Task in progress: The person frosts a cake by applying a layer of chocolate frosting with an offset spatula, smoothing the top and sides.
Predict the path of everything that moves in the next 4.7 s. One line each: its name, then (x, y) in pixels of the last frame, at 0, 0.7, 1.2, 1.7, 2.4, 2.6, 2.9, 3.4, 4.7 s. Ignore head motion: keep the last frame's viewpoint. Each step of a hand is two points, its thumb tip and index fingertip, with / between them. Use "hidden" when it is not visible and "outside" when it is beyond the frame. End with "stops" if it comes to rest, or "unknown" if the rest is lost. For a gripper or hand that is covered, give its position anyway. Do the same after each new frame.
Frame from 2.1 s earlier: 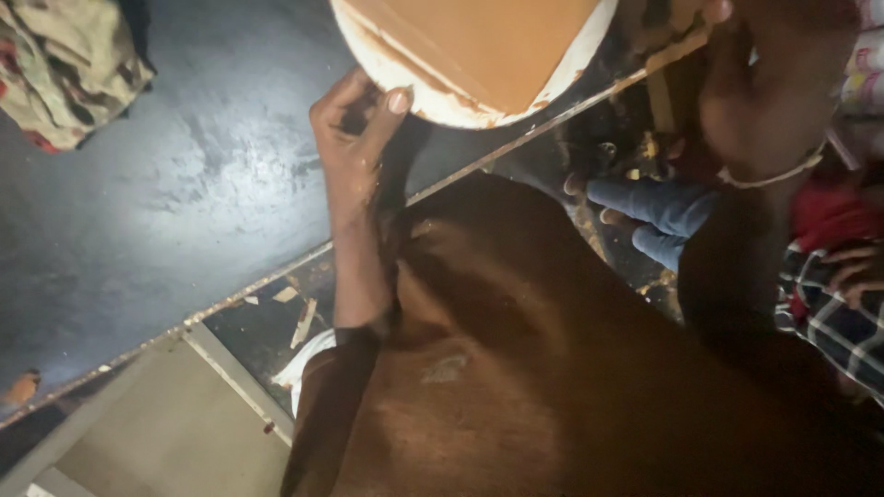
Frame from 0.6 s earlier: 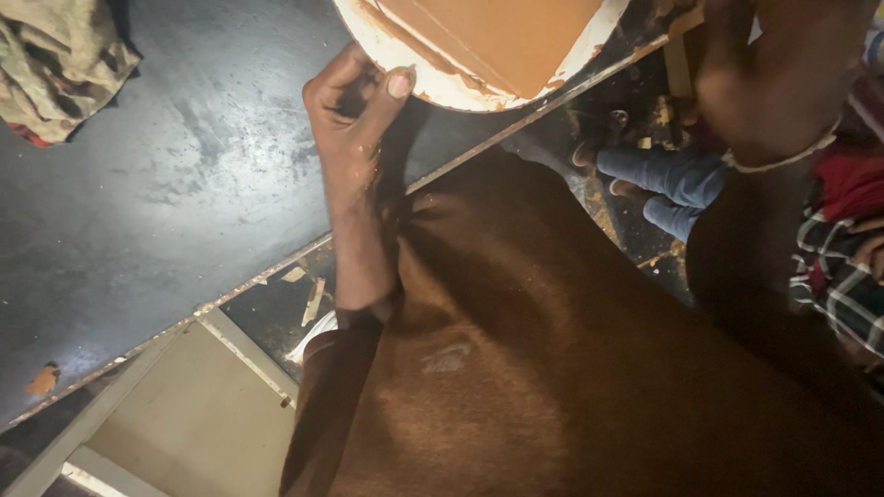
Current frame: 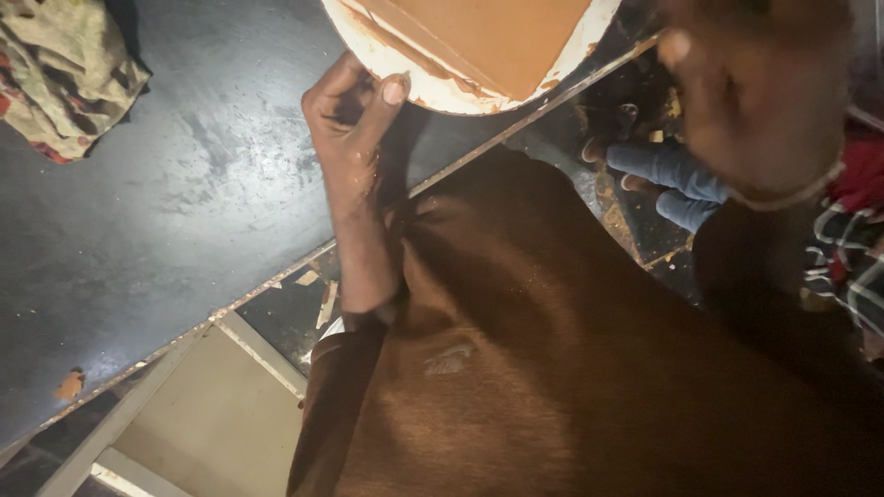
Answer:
white turntable with square chocolate cake: (470, 41) (463, 17) (459, 12) (448, 21) (469, 18) (467, 18) (479, 16) (461, 44) (475, 65)
metal frosting spatula: hidden (612, 64) (624, 98) (654, 139) (689, 39) outside outside (590, 44) (554, 23)
left hand: (402, 83)/(399, 57) (399, 89)/(395, 53) (397, 83)/(392, 51) (382, 96)/(378, 63) (419, 105)/(404, 74) (456, 124)/(435, 88) (462, 132)/(457, 113) (452, 121)/(451, 109) (450, 121)/(452, 102)
right hand: (692, 28)/(678, 36) (614, 113)/(629, 75) (645, 130)/(616, 124) (722, 185)/(689, 161) outside outside outside (683, 65)/(660, 60) (668, 28)/(612, 35)

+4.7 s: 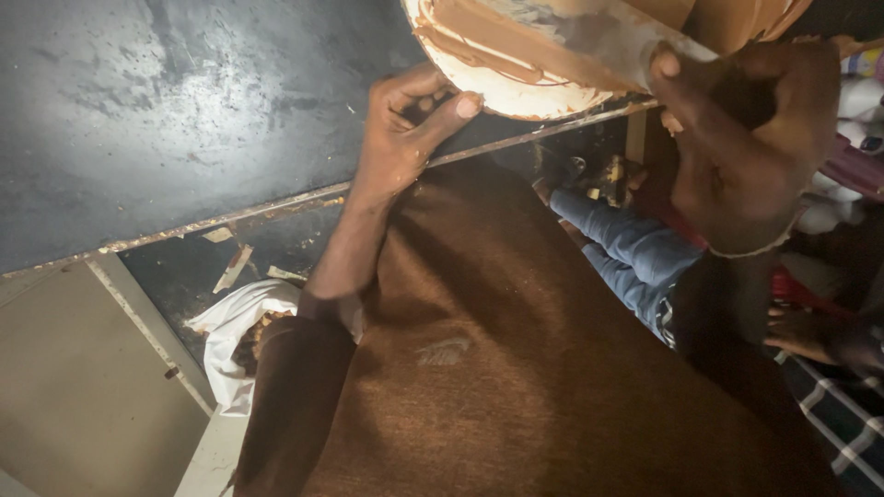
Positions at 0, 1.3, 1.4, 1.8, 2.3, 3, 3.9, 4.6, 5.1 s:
white turntable with square chocolate cake: (518, 58) (459, 16) (446, 11) outside outside outside outside outside outside
metal frosting spatula: (608, 44) (695, 107) (714, 107) (709, 105) (752, 58) (669, 114) (695, 165) (650, 165) (675, 144)
left hand: (475, 106)/(482, 87) (462, 126)/(459, 100) (443, 109)/(441, 95) (432, 100)/(427, 87) (416, 83)/(420, 69) (435, 98)/(431, 86) (454, 92)/(439, 56) (457, 99)/(442, 58) (534, 138)/(549, 106)
right hand: (702, 86)/(662, 74) (683, 152)/(693, 116) (698, 149)/(722, 107) (704, 159)/(733, 102) (751, 110)/(780, 46) (696, 176)/(697, 126) (692, 227)/(709, 189) (644, 191)/(664, 164) (665, 183)/(686, 145)

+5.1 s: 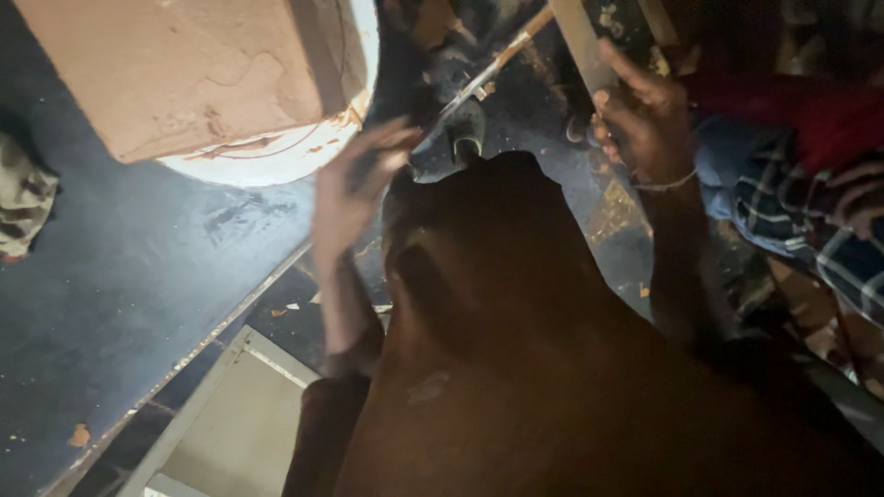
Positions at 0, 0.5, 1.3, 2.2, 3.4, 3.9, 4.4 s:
white turntable with square chocolate cake: (221, 80) (221, 80) (221, 80) (234, 55) (303, 49) (310, 58) (292, 58)
metal frosting spatula: (587, 52) (633, 23) outside outside outside outside (549, 83)
left hand: (403, 156)/(399, 119) outside (437, 14)/outside (252, 190)/(243, 135) (265, 164)/(258, 128) (273, 162)/(262, 126) (265, 162)/(256, 126)
right hand: (600, 100)/(601, 45) (646, 78)/(652, 20) outside (570, 77)/(535, 4) outside (586, 22)/outside (614, 132)/(590, 77)

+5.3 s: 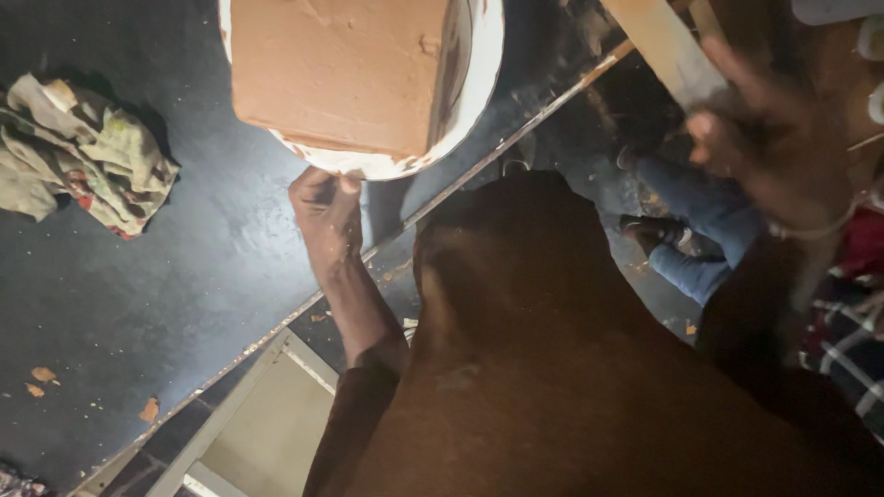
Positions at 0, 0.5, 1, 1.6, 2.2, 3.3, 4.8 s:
metal frosting spatula: (684, 66) (634, 25) (583, 171) (596, 152) (629, 17) (593, 163) (601, 165)
left hand: (351, 177)/(358, 154) (376, 175)/(374, 159) (392, 180)/(384, 156) (399, 193)/(379, 153) (379, 174)/(365, 154) (330, 186)/(328, 145) (387, 177)/(383, 153)
right hand: (695, 122)/(711, 47) (639, 62)/(641, 28) (657, 210)/(621, 161) (664, 212)/(651, 173) (655, 65)/(641, 0) (677, 173)/(649, 159) (662, 206)/(650, 168)

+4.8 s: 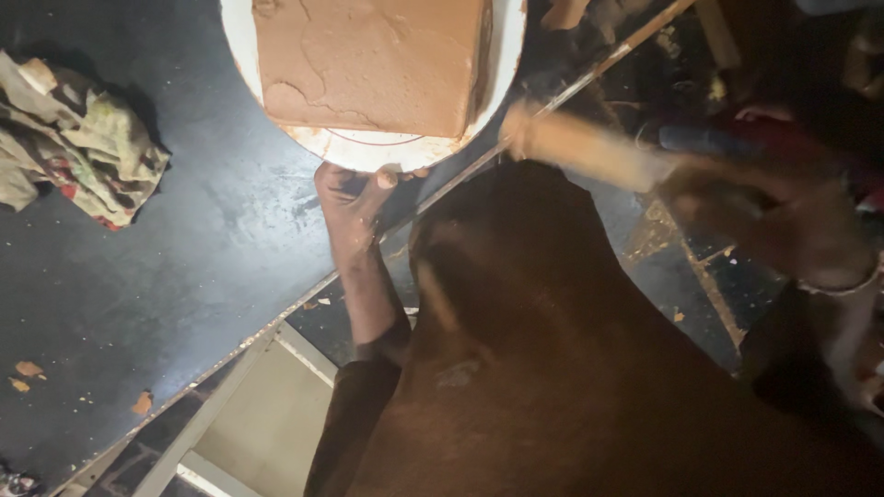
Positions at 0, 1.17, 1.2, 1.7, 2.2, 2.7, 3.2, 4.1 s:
white turntable with square chocolate cake: (373, 72) (367, 62) (366, 63) (359, 75) (371, 71) (362, 69) (361, 70) (354, 77)
metal frosting spatula: (619, 159) (628, 44) (617, 62) (652, 124) (665, 132) outside (587, 168) (710, 37)
left hand: (395, 167)/(389, 143) (375, 160)/(378, 138) (379, 160)/(381, 138) (437, 170)/(421, 136) (304, 168)/(323, 119) (334, 158)/(352, 132) (353, 164)/(353, 139) (321, 162)/(327, 132)
right hand: (680, 203)/(670, 164) (679, 112)/(668, 48) (673, 122)/(659, 61) (707, 194)/(702, 145) (728, 194)/(691, 151) (678, 33)/(675, 5) (670, 206)/(645, 167) (719, 96)/(738, 27)

